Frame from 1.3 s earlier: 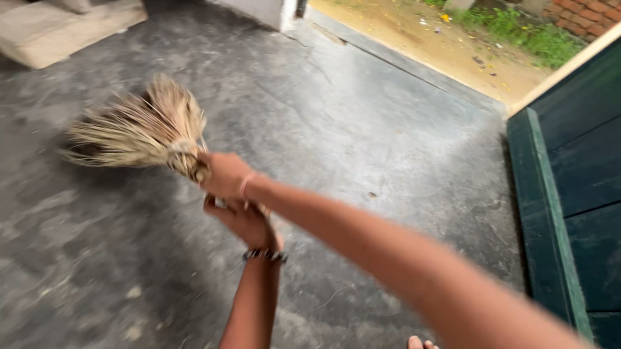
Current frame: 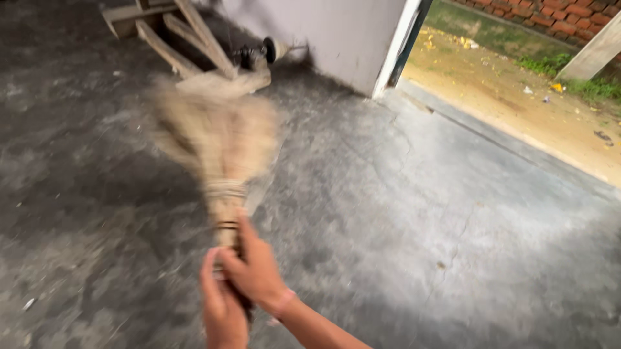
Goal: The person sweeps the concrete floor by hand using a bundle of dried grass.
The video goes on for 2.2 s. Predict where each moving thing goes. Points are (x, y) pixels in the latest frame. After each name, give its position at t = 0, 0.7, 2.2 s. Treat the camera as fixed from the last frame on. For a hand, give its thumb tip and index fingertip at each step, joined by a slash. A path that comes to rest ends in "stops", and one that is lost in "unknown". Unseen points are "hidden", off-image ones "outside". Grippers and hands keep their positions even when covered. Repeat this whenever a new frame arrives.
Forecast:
dried grass hand broom: (221, 160) (411, 168) (207, 181)
left hand: (223, 271)/(215, 250) (380, 224)/(382, 221) (208, 263)/(219, 270)
right hand: (225, 248)/(237, 210) (394, 207)/(399, 202) (219, 255)/(228, 225)

